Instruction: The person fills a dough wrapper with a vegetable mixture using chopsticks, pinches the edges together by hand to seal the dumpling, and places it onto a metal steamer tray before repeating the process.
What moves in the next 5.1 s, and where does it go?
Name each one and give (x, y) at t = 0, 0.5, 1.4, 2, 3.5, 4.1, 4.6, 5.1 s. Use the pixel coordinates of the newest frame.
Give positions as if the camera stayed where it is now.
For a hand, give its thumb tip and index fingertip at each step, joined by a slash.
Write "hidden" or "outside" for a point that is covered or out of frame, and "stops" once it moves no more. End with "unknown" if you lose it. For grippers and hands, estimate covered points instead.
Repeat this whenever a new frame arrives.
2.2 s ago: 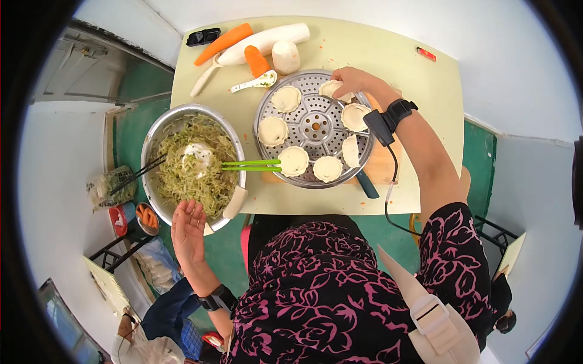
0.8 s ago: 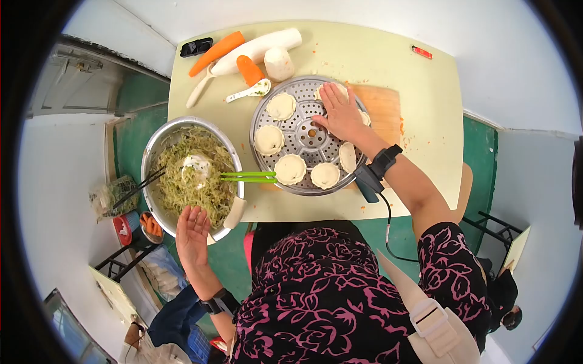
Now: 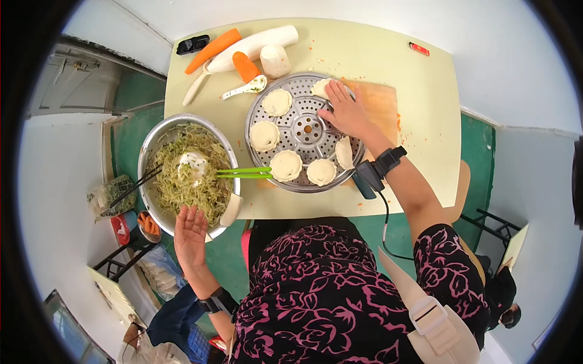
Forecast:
green chopsticks: (244, 173) (244, 173) (244, 173) (244, 173) (244, 173) (244, 173) (211, 180) (205, 214)
round dough wrapper: (230, 209) (230, 209) (226, 211) (193, 223) (165, 210) (178, 225) (169, 238) (171, 239)
left hand: (176, 219)/(186, 206) (179, 222)/(187, 209) (180, 222)/(183, 213) (178, 225)/(192, 212) (169, 225)/(185, 210) (168, 228)/(169, 218) (159, 245)/(161, 231) (157, 247)/(162, 232)
right hand: (322, 111)/(330, 85) (348, 108)/(347, 86) (233, 211)/(237, 200) (193, 232)/(197, 222) (177, 225)/(172, 215) (250, 205)/(252, 198) (204, 187)/(202, 180) (201, 219)/(195, 217)

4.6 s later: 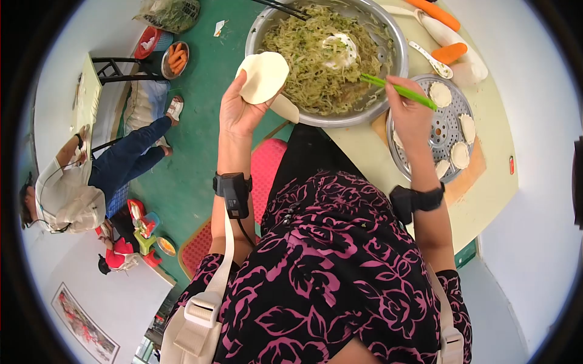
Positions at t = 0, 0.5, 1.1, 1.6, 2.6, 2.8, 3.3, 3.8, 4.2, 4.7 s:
green chopsticks: (398, 90) (363, 104) (376, 87) (377, 104) (386, 83) (380, 81) (396, 94) (391, 84) (404, 81) (404, 85)
round dough wrapper: (263, 77) (257, 81) (255, 84) (252, 87) (268, 78) (284, 68) (303, 72) (305, 71) (305, 74) (308, 75)
left hand: (245, 72)/(258, 62) (231, 71)/(253, 64) (231, 75)/(249, 69) (228, 79)/(247, 72) (245, 67)/(264, 61) (259, 55)/(284, 48) (292, 61)/(305, 55) (288, 57)/(303, 53) (288, 59)/(304, 55) (285, 59)/(309, 56)
right hand: (389, 87)/(391, 80) (356, 104)/(353, 95) (391, 85)/(388, 83) (387, 104)/(384, 96) (404, 87)/(400, 81) (399, 87)/(395, 78) (397, 94)/(394, 85) (409, 87)/(405, 77) (427, 85)/(424, 77) (425, 92)/(423, 83)

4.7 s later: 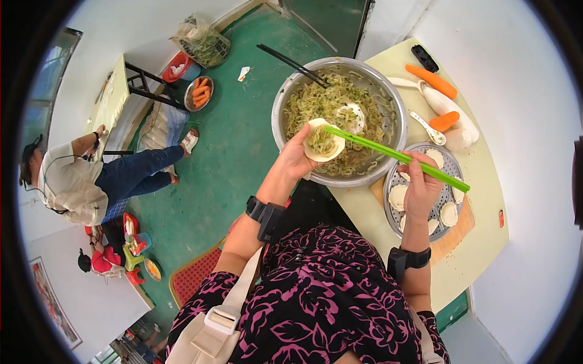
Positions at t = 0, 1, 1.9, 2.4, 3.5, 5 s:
green chopsticks: (397, 157) (384, 162) (395, 169) (385, 171) (393, 169) (396, 171)
round dough wrapper: (323, 140) (319, 135) (316, 132) (322, 136) (322, 139) (341, 170)
left hand: (307, 124)/(327, 124) (299, 124)/(321, 120) (292, 128)/(313, 117) (301, 128)/(320, 121) (300, 127)/(321, 122) (329, 139)/(355, 155)
right hand: (414, 161)/(413, 154) (400, 164)/(399, 158) (410, 177)/(410, 170) (391, 178)/(391, 171) (395, 169)/(399, 164) (370, 186)/(377, 172)

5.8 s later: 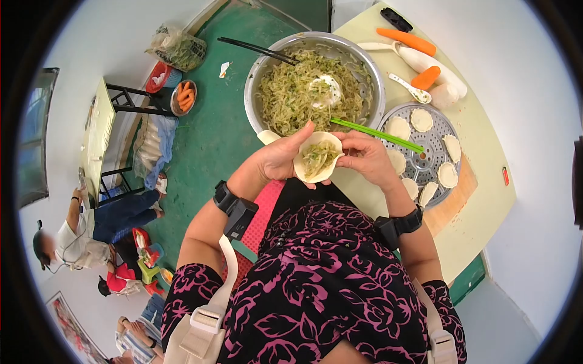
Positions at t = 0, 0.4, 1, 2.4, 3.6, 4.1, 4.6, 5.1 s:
round dough wrapper: (318, 157) (318, 157) (326, 148) (333, 149) (334, 152) stops
left hand: (308, 118)/(339, 138) (307, 117)/(341, 138) (313, 122)/(335, 130) (329, 138)/(344, 131) (337, 151)/(344, 137) stops
right hand: (337, 163)/(334, 150) (339, 159)/(339, 154) (346, 159)/(345, 136) (348, 156)/(353, 127) (344, 164)/(342, 139) (346, 158)/(347, 147) (343, 164)/(342, 142) (343, 163)/(343, 150)

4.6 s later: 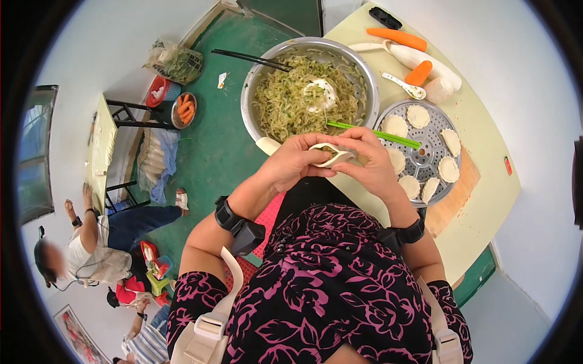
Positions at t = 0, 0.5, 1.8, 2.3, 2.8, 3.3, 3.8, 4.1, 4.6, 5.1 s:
round dough wrapper: (330, 156) (328, 156) (335, 131) (336, 136) (335, 129) (335, 133) (336, 128) (339, 126) (333, 114) (330, 114)
left hand: (329, 154)/(338, 143) (333, 152)/(336, 143) (351, 147)/(349, 122) (351, 148)/(350, 130) (348, 143)/(346, 126) (350, 146)/(347, 125) (344, 141)/(338, 121) (345, 142)/(341, 126) (321, 110)/(323, 103) (305, 97)/(308, 94)
right hand: (338, 164)/(335, 143) (338, 163)/(337, 151) (345, 132)/(343, 122) (344, 138)/(343, 129) (344, 125)/(346, 114) (345, 121)/(346, 114) (350, 121)/(352, 113) (355, 116)/(352, 115) (364, 106)/(352, 105) (360, 108)/(355, 104)

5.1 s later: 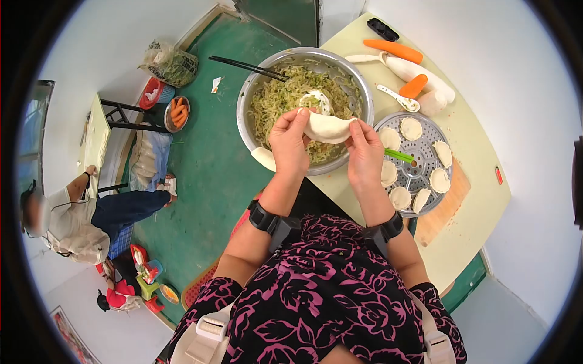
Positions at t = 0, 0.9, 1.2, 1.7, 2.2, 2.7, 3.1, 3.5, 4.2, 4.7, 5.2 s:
round dough wrapper: (327, 128) (332, 154) (335, 158) (331, 160) (327, 150) (328, 143) (329, 142) (332, 144) (333, 142) (326, 144) (327, 145)
left hand: (303, 111)/(306, 108) (332, 136)/(331, 135) (334, 141)/(334, 139) (328, 136)/(322, 111) (326, 141)/(329, 121) (336, 146)/(330, 122) (331, 145)/(333, 131) (333, 145)/(336, 131) (330, 142)/(331, 128) (328, 138)/(327, 123) (335, 146)/(331, 125)
right hand: (356, 123)/(352, 119) (343, 150)/(346, 144) (340, 149)/(346, 144) (333, 154)/(334, 145) (337, 145)/(340, 142) (347, 132)/(346, 128) (352, 128)/(346, 134) (346, 132)/(346, 136) (355, 122)/(349, 129) (341, 128)/(340, 131) (338, 130)/(337, 130)

